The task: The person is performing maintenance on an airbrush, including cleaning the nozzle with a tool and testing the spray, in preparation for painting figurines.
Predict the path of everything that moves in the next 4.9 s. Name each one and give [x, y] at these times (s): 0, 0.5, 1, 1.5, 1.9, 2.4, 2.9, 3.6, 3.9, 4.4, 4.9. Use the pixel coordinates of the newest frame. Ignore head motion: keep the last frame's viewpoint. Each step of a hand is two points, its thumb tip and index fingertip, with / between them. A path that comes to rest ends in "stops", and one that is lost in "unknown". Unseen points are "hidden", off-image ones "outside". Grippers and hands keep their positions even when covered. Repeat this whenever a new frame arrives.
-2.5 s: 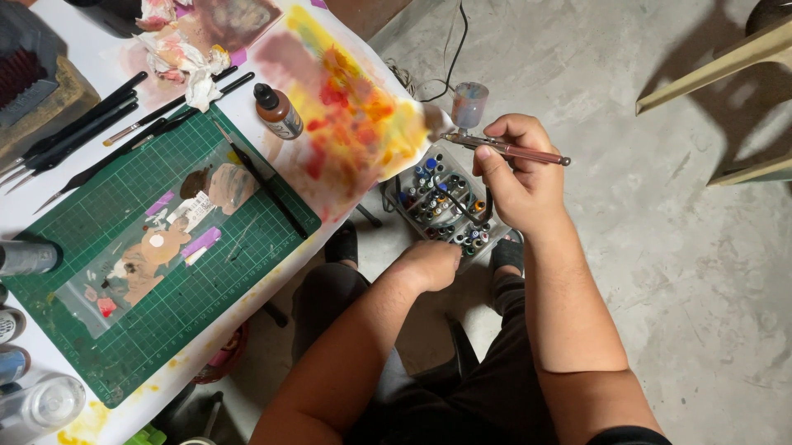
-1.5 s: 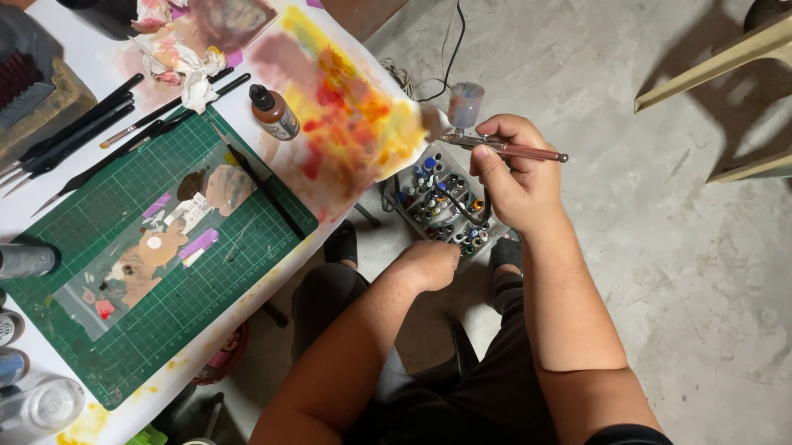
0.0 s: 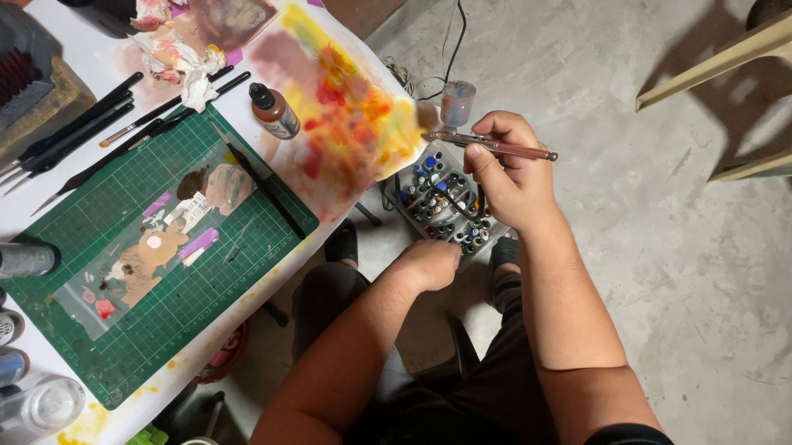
airbrush with red handle and paint cup: [486, 143] [486, 140] [491, 90] [461, 77] [458, 81] [455, 105] [459, 105] [472, 113] [474, 117] [479, 149] [483, 188]
right hand: [472, 144]/[476, 132] [473, 143]/[475, 130] [474, 102]/[474, 87] [449, 94]/[445, 82] [446, 98]/[443, 88] [446, 116]/[441, 101] [450, 114]/[444, 100] [463, 120]/[457, 105] [463, 124]/[459, 111] [473, 152]/[472, 138] [470, 196]/[460, 189]

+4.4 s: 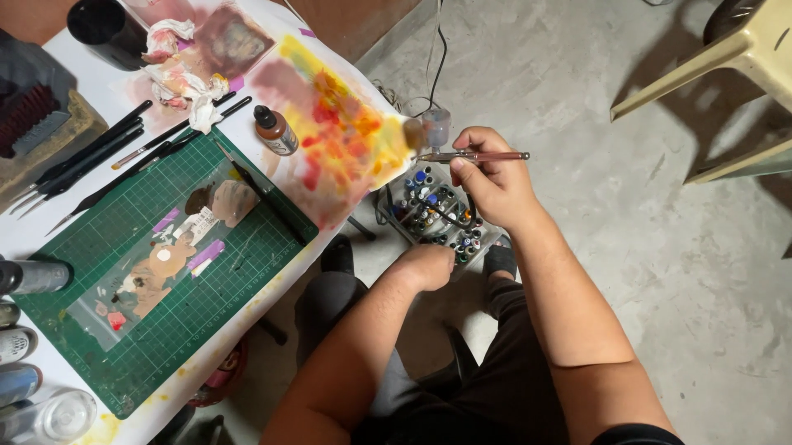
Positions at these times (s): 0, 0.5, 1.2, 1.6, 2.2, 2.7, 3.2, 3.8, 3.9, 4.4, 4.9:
airbrush with red handle and paint cup: [463, 156] [468, 191] [470, 193] [486, 185] [484, 176] [477, 178] [488, 173] [512, 166] [520, 162] [550, 167] [576, 176]
crumpled white paint-stained tissue: [194, 94] [194, 94] [194, 94] [194, 94] [194, 94] [194, 94] [194, 94] [194, 94] [194, 94] [178, 60] [376, 220]
left hand: [446, 265]/[448, 274] [448, 266]/[448, 276] [449, 264]/[450, 273] [449, 264]/[449, 272] [451, 265]/[451, 274] [451, 264]/[453, 273] [448, 267]/[450, 276] [433, 271]/[452, 272] [352, 235]/[368, 228] [165, 80]/[166, 93] [357, 252]/[369, 270]
right hand: [457, 159]/[455, 147] [457, 199]/[447, 193] [458, 196]/[447, 193] [480, 183]/[486, 168] [476, 175]/[483, 165] [468, 179]/[474, 168] [481, 174]/[486, 155] [505, 164]/[513, 148] [512, 159]/[520, 144] [543, 163]/[555, 146] [567, 175]/[581, 161]

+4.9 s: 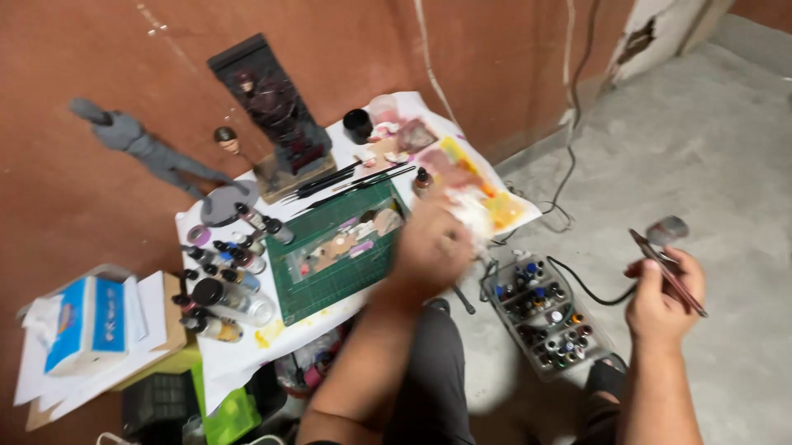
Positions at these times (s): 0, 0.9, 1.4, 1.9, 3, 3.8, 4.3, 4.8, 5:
airbrush with red handle and paint cup: [662, 265] [606, 259] [588, 256] [583, 257] stops
crumpled white paint-stained tissue: [469, 213] [557, 243] [554, 245] [551, 249] stops
left hand: [455, 226]/[458, 238] [553, 241]/[556, 233] [550, 243]/[555, 236] [547, 247]/[553, 241] stops
right hand: [653, 262]/[668, 252] [600, 261]/[606, 247] [582, 257]/[585, 245] [578, 258]/[581, 247] stops

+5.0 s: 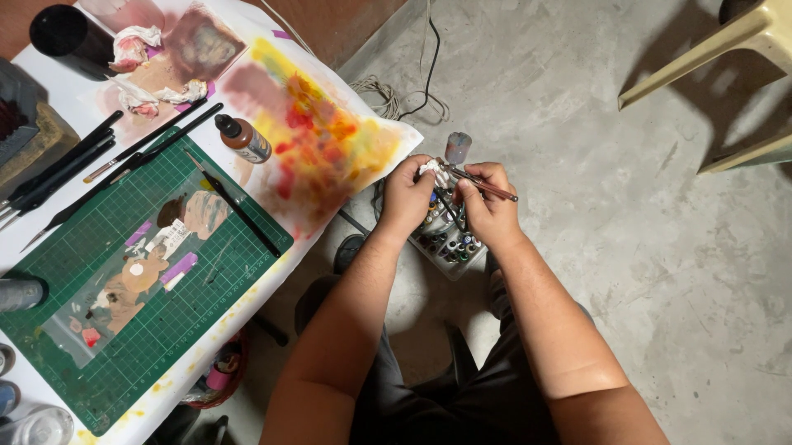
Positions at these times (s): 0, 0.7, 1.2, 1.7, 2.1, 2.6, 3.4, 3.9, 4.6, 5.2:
airbrush with red handle and paint cup: [470, 178] [470, 178] [471, 179] [471, 179] [471, 179] [470, 179] [472, 185] [488, 220] [500, 199] [482, 189]
right hand: [462, 181]/[466, 171] [462, 181]/[466, 170] [462, 182]/[466, 170] [462, 181]/[466, 171] [462, 181]/[466, 169] [461, 181]/[466, 171] [460, 186]/[462, 173] [478, 208]/[465, 206] [485, 199]/[481, 187] [475, 189]/[477, 174]

